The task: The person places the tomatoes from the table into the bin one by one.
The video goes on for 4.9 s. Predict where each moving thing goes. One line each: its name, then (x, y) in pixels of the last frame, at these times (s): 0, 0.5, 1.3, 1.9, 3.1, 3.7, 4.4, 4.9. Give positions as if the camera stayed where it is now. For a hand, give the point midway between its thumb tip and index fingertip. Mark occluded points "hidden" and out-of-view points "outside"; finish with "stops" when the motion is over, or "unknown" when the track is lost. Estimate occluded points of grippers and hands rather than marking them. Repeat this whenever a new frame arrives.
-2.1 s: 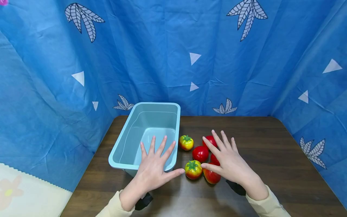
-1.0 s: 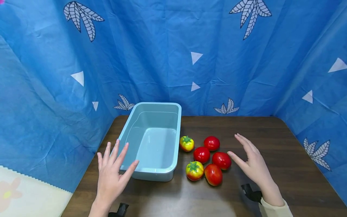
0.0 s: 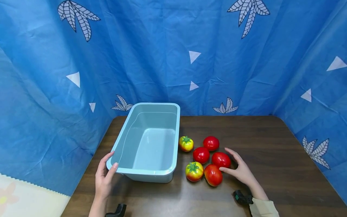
red and yellow tomato: (221, 160) (221, 161) (220, 156) (216, 145) (195, 138) (185, 140) (173, 144) (166, 146)
right hand: (224, 159) (222, 161) (222, 156) (218, 146) (198, 137) (188, 139) (176, 144) (168, 147)

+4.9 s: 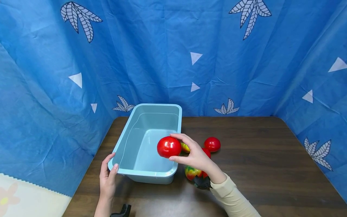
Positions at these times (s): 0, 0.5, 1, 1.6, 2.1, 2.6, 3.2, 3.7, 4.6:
red and yellow tomato: (169, 147) (152, 151) stops
right hand: (170, 147) (173, 148) (187, 145) (205, 141) (216, 141) (219, 142) (214, 145) (214, 144) (216, 139)

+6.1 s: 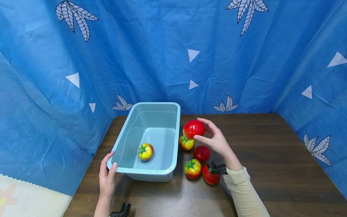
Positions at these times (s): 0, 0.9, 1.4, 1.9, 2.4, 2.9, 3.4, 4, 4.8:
red and yellow tomato: (194, 130) (173, 135) (166, 139) (158, 163) stops
right hand: (197, 128) (175, 133) (168, 138) (172, 140) (180, 141) (193, 145) (204, 154) (210, 168) (210, 173)

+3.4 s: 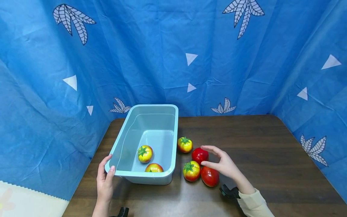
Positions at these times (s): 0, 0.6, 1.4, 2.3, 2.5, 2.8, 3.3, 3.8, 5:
orange-red tomato: (210, 175) (210, 175) (211, 174) (209, 166) (207, 163) (204, 159) (200, 153) (191, 148) (167, 146)
right hand: (203, 156) (209, 169) (209, 175) (207, 165) (206, 162) (204, 157) (199, 151) (190, 146) (165, 144)

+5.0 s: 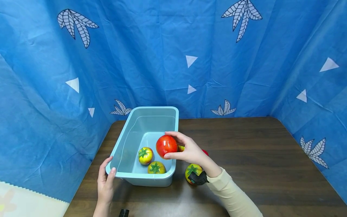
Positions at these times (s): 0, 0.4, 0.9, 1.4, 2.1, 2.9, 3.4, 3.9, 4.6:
orange-red tomato: (167, 146) (162, 149) (162, 167) stops
right hand: (164, 145) (159, 149) (161, 148) (170, 144) (187, 142) (200, 141) (202, 143) (201, 147) (200, 152)

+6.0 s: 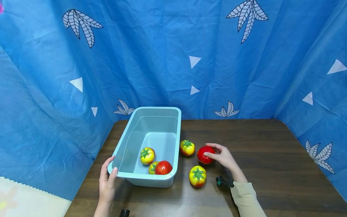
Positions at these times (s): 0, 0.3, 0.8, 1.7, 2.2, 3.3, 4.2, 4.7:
deep red tomato: (206, 155) (207, 153) (207, 150) (200, 145) (193, 143) (177, 147) (170, 154) (167, 157)
right hand: (206, 150) (208, 148) (208, 144) (201, 140) (193, 137) (177, 141) (168, 148) (164, 152)

